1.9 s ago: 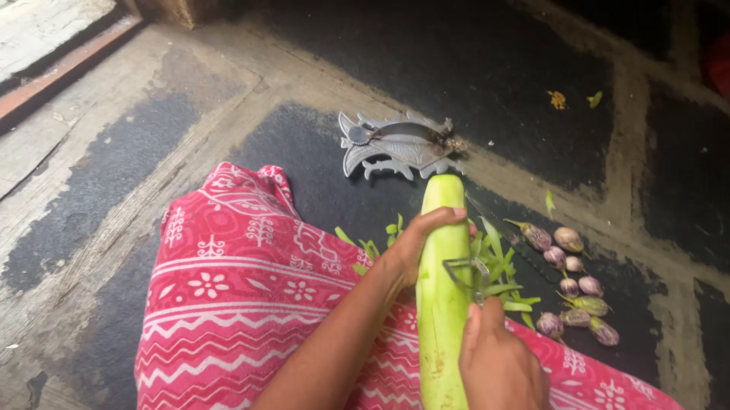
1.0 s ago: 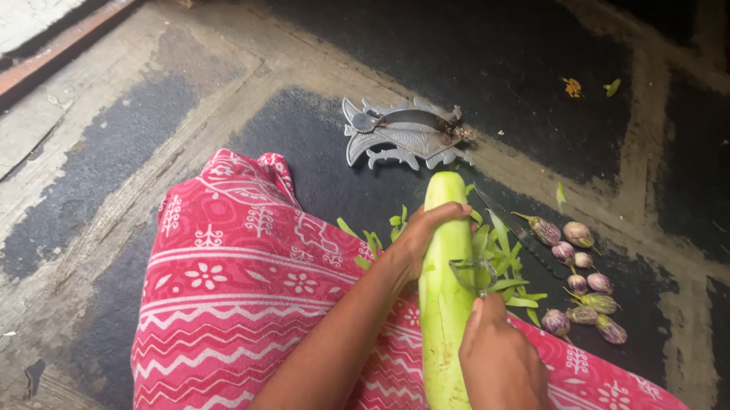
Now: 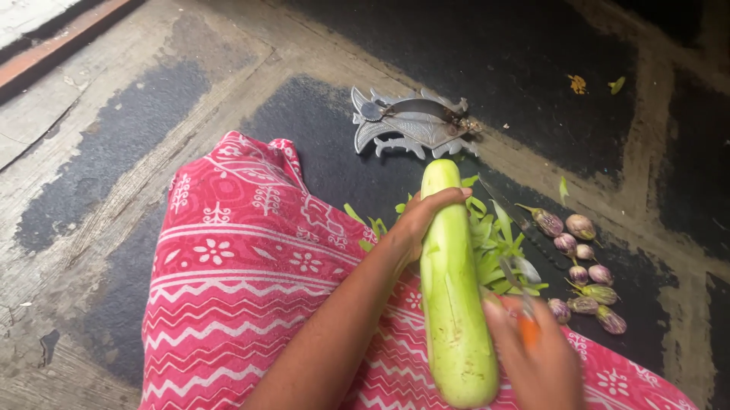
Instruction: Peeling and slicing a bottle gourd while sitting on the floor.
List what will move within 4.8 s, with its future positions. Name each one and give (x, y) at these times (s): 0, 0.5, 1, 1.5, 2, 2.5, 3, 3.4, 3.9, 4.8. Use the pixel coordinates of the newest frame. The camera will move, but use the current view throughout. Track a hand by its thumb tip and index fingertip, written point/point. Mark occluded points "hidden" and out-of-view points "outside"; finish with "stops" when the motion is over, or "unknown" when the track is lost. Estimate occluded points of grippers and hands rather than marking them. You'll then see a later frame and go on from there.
metal peeler with orange handle: (524, 302) (566, 279) (481, 296) (513, 342) (500, 276) (520, 286) (540, 296) (488, 273) (473, 278) (520, 357)
left hand: (466, 194)/(462, 199) (478, 195)/(470, 191) (477, 206)/(456, 199) (480, 204)/(461, 198) (464, 189)/(480, 197) (459, 186)/(471, 200) (463, 182)/(472, 195) (474, 183)/(458, 194) (475, 193)/(467, 197) (471, 191)/(462, 198)
right hand: (494, 318)/(506, 314) (544, 287)/(543, 295) (484, 316)/(493, 302) (501, 360)/(520, 347) (504, 303)/(504, 306) unknown

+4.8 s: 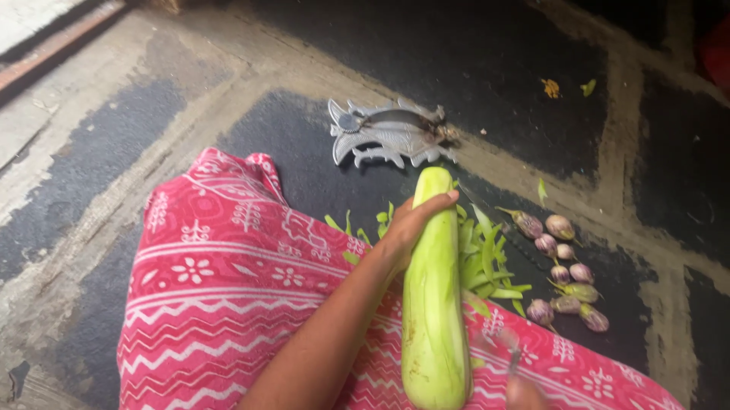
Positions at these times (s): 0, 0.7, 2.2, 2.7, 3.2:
metal peeler with orange handle: (512, 360) (482, 264) hidden hidden (521, 337)
left hand: (453, 198)/(446, 205) (452, 193)/(450, 201) (437, 223)/(407, 204) (437, 221)/(405, 197) (440, 191)/(408, 188)
right hand: (512, 353)/(515, 349) (460, 281)/(466, 280) unknown

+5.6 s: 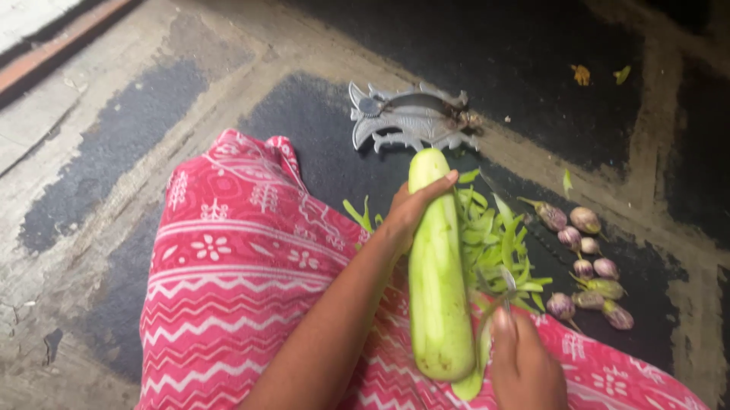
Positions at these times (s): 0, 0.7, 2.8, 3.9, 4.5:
metal peeler with orange handle: (506, 298) (468, 279) (524, 334) (477, 303) (489, 307)
left hand: (455, 179)/(448, 188) (451, 183)/(448, 189) (443, 171)/(424, 183) (459, 186)/(444, 184) (447, 173)/(445, 183)
right hand: (499, 306)/(496, 305) (468, 298)/(472, 301) (481, 386)/(515, 353) (478, 325)/(482, 324) (466, 331)/(474, 309)

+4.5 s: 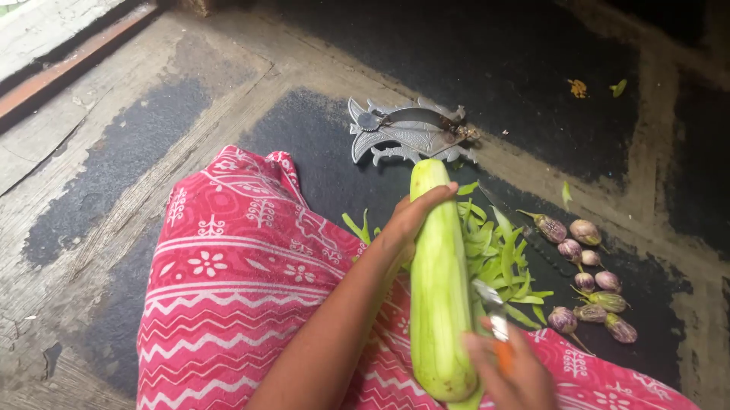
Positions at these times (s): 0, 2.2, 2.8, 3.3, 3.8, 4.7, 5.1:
pale green bottle gourd: (439, 280) (443, 274) (461, 275) (449, 266) (441, 265) (437, 279) (436, 282)
metal peeler with orange handle: (497, 323) (529, 367) (499, 304) (567, 322) (500, 327) (479, 303) (466, 321)
left hand: (453, 189)/(451, 198) (455, 191)/(418, 197) (482, 193)/(471, 197) (452, 176)/(457, 186) (422, 160)/(458, 183) (460, 194)/(452, 202) (454, 206)/(447, 209)
right hand: (474, 348)/(482, 325) (487, 364)/(505, 348) (462, 319)/(471, 297) (553, 334)/(538, 327) (504, 346)/(493, 323) (444, 331)/(455, 297) (474, 355)/(469, 347)

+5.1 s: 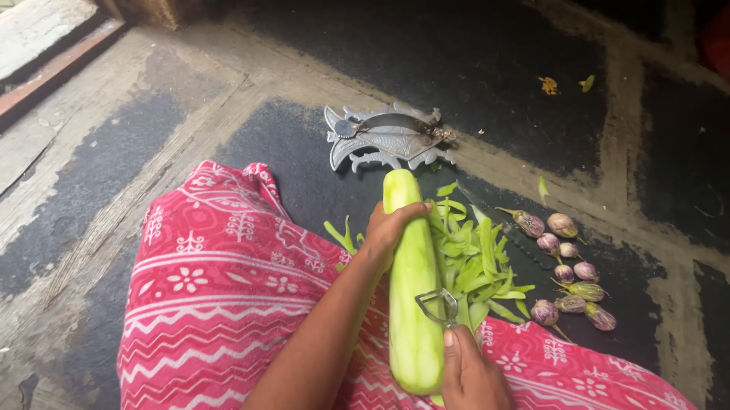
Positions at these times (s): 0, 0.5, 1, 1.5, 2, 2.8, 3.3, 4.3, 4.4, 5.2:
pale green bottle gourd: (413, 282) (406, 274) (410, 277) (421, 267) (419, 269) (420, 276) (418, 274) (429, 269) (431, 272) (429, 261)
metal peeler with orange handle: (445, 319) (481, 313) (521, 306) (460, 292) (453, 253) (454, 282) (446, 245) (498, 317) (474, 249) (522, 229)
left hand: (425, 208)/(420, 211) (416, 204)/(407, 204) (345, 186)/(432, 203) (404, 167)/(437, 182) (411, 171)/(437, 193) (412, 169)/(433, 190) (410, 165)/(428, 179) (406, 165)/(433, 179) (410, 166)/(426, 169) (421, 153)/(446, 167)

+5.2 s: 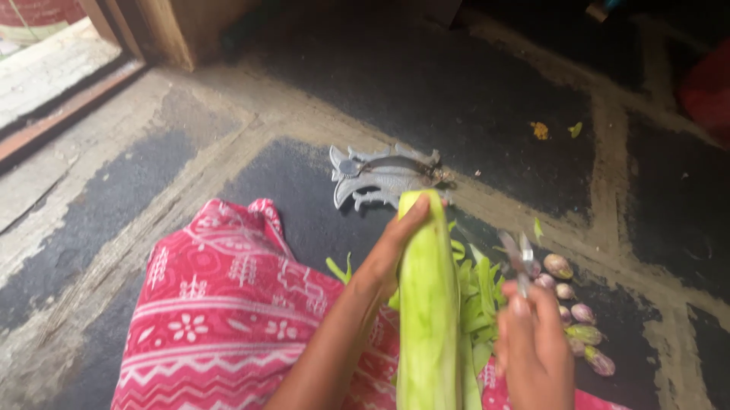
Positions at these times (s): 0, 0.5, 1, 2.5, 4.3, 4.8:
pale green bottle gourd: (429, 307) (447, 309) (437, 310) (425, 315) (416, 315) (410, 321)
metal peeler with orange handle: (521, 276) (493, 265) (503, 367) (472, 381) hidden (470, 331)
left hand: (421, 200)/(445, 212) (445, 196)/(466, 209) (435, 196)/(455, 207) (419, 191)/(424, 199) (425, 198)/(396, 199) (378, 207)/(420, 212)
right hand: (516, 310)/(506, 300) (486, 290)/(498, 287) (499, 322)/(509, 312) (479, 409)/(486, 393) unknown

